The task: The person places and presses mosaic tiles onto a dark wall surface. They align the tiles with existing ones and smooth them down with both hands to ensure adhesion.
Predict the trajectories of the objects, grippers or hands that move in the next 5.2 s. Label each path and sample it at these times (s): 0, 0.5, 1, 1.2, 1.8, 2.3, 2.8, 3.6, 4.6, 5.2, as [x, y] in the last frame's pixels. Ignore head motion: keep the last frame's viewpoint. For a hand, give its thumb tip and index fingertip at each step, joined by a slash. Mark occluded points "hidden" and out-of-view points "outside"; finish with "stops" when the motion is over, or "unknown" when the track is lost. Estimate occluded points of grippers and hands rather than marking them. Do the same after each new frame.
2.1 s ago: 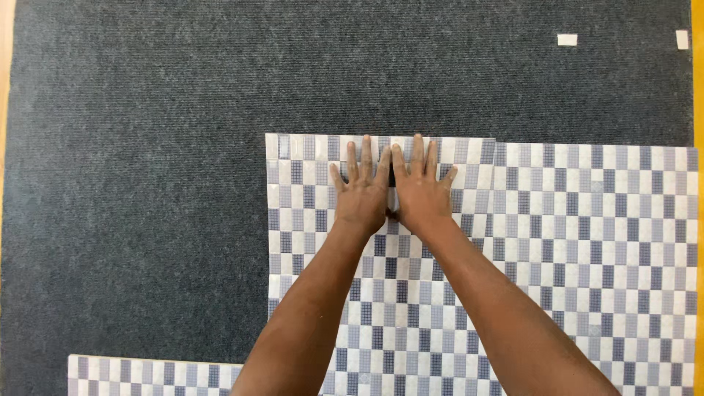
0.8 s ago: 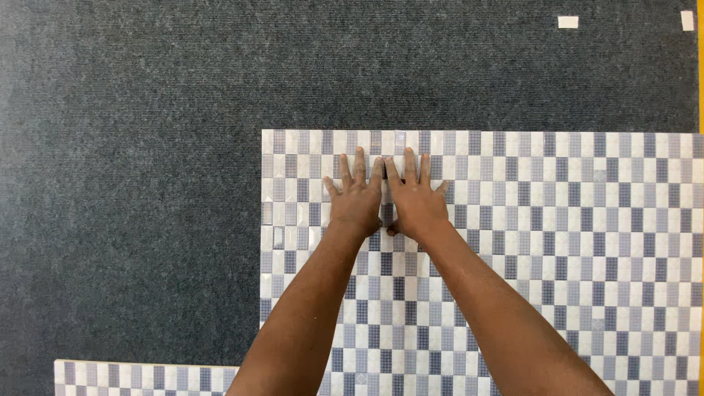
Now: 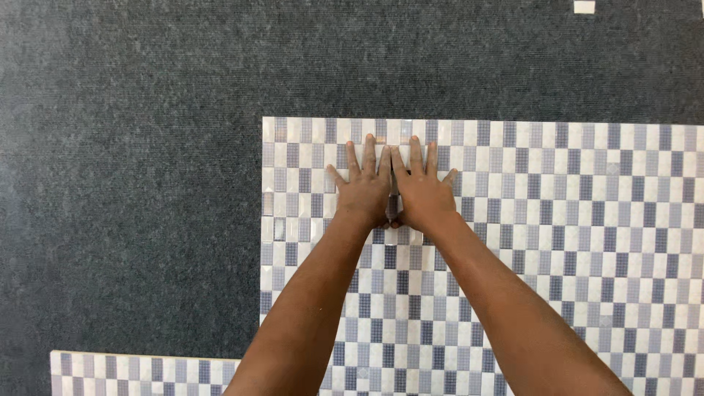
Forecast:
left hand: [380, 220]/[387, 150] [381, 233]/[387, 165] [374, 261]/[386, 194] [374, 269]/[387, 201] [393, 259]/[394, 200] [424, 219]/[421, 167] [437, 159]/[446, 131] [416, 150]/[414, 117] [304, 163]/[305, 132] [304, 180]/[300, 148]
right hand: [402, 222]/[394, 151] [408, 232]/[392, 164] [403, 260]/[391, 191] [401, 262]/[390, 192] [394, 269]/[400, 199] [430, 212]/[428, 165] [439, 158]/[449, 128] [422, 154]/[429, 125] [310, 158]/[314, 126] [311, 174]/[317, 144]

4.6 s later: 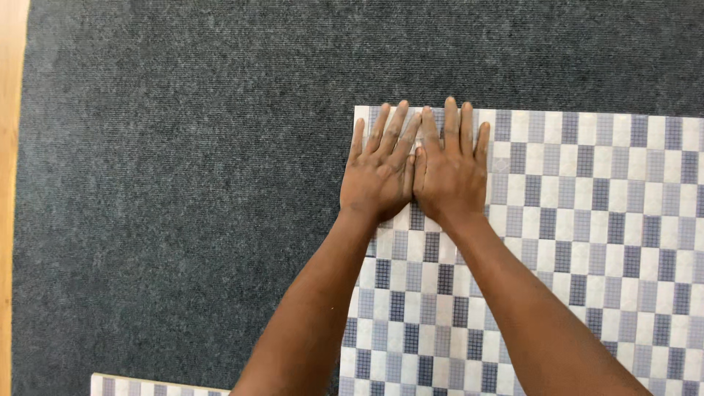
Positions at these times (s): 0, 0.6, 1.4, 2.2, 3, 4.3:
left hand: [411, 156]/[418, 115] [412, 177]/[411, 136] [453, 232]/[442, 193] [555, 252]/[549, 216] [620, 196]/[626, 154] [577, 174]/[590, 128]
right hand: [419, 149]/[427, 109] [420, 170]/[429, 131] [455, 224]/[457, 188] [551, 244]/[546, 210] [616, 190]/[618, 150] [576, 166]/[592, 122]

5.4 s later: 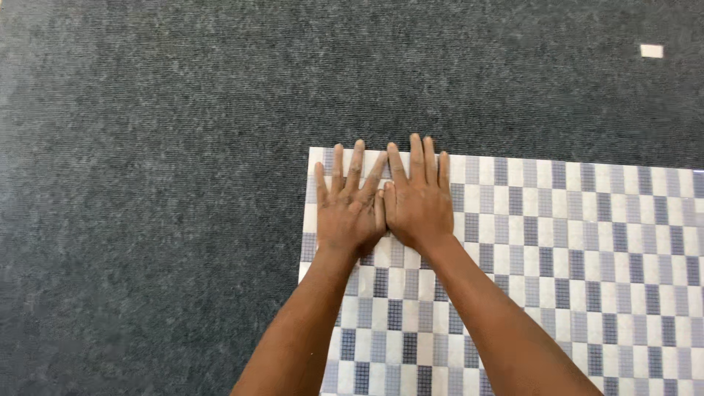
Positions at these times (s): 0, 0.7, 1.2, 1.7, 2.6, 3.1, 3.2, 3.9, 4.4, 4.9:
left hand: [381, 192]/[386, 152] [430, 226]/[423, 188] [456, 272]/[443, 234] [457, 288]/[444, 251] [542, 296]/[535, 258] [540, 276]/[545, 236] [537, 265]/[542, 225] [536, 225]/[540, 185] [468, 250]/[472, 209] [389, 218]/[394, 175]
right hand: [387, 185]/[391, 146] [431, 219]/[429, 186] [459, 264]/[460, 229] [462, 280]/[462, 246] [535, 291]/[529, 254] [538, 268]/[539, 232] [538, 258]/[539, 221] [539, 220]/[541, 185] [470, 244]/[475, 206] [393, 209]/[399, 170]

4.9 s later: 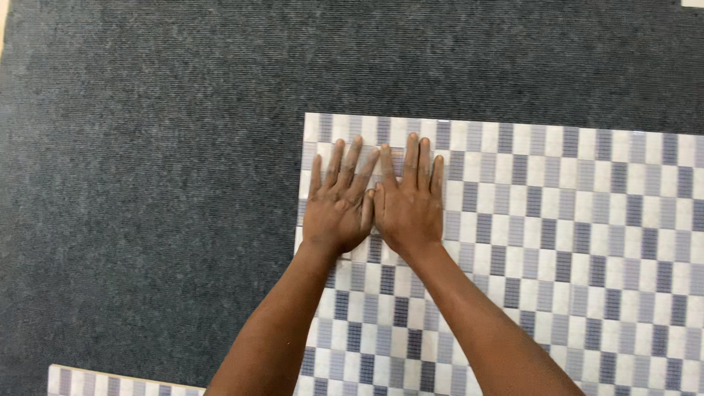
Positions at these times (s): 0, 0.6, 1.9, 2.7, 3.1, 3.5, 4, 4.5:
left hand: [372, 192]/[378, 150] [232, 117]/[228, 77] [148, 163]/[140, 127] [119, 130]/[125, 104] [128, 142]/[149, 122] [126, 140]/[155, 128] [139, 147]/[164, 130] [190, 155]/[201, 123]
right hand: [377, 184]/[383, 145] [240, 111]/[243, 74] [160, 155]/[170, 122] [151, 152]/[159, 116] [149, 163]/[164, 128] [156, 163]/[173, 131] [168, 169]/[182, 134] [202, 173]/[216, 133]

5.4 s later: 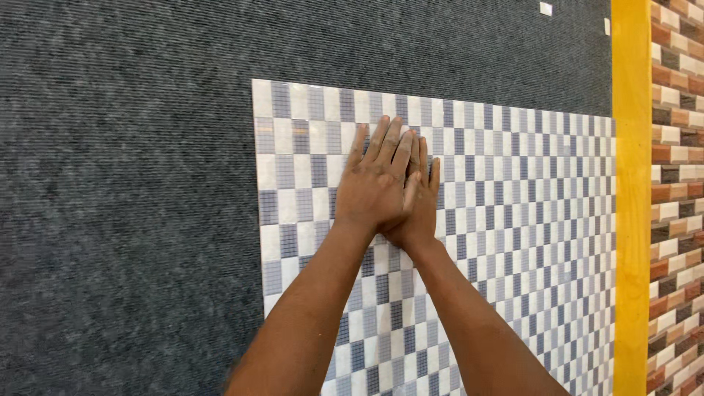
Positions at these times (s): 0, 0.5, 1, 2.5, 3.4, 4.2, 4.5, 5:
left hand: [420, 172]/[409, 132] [442, 170]/[431, 130] [446, 169]/[435, 129] [497, 171]/[483, 136] [499, 165]/[489, 131] [504, 163]/[501, 127] [516, 171]/[509, 139] [509, 186]/[503, 152]
right hand: [371, 184]/[394, 140] [390, 180]/[415, 138] [396, 177]/[418, 138] [443, 179]/[460, 141] [455, 170]/[468, 136] [473, 167]/[488, 130] [475, 175]/[483, 140] [473, 190]/[475, 158]

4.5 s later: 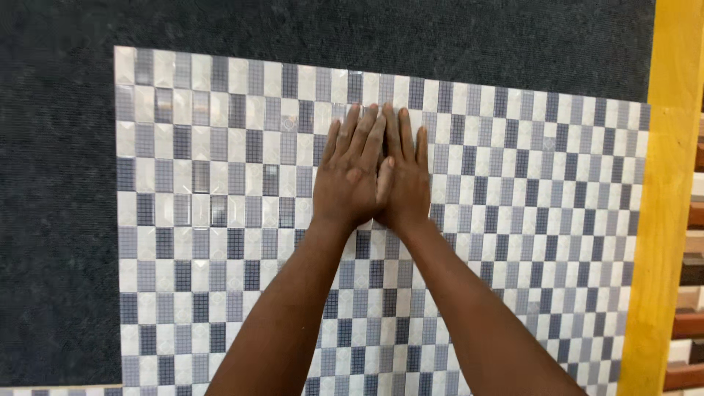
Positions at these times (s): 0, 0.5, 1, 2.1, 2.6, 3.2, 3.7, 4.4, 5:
left hand: [391, 158]/[383, 116] [391, 177]/[383, 133] [384, 201]/[378, 159] [392, 232]/[385, 190] [415, 179]/[396, 126] [413, 166]/[403, 123] [403, 163]/[407, 127] [353, 224]/[356, 177] [268, 197]/[266, 150]
right hand: [366, 161]/[373, 119] [366, 180]/[369, 142] [361, 202]/[363, 160] [364, 226]/[364, 187] [377, 180]/[373, 138] [388, 172]/[382, 131] [389, 169]/[391, 129] [347, 218]/[360, 173] [263, 194]/[278, 143]

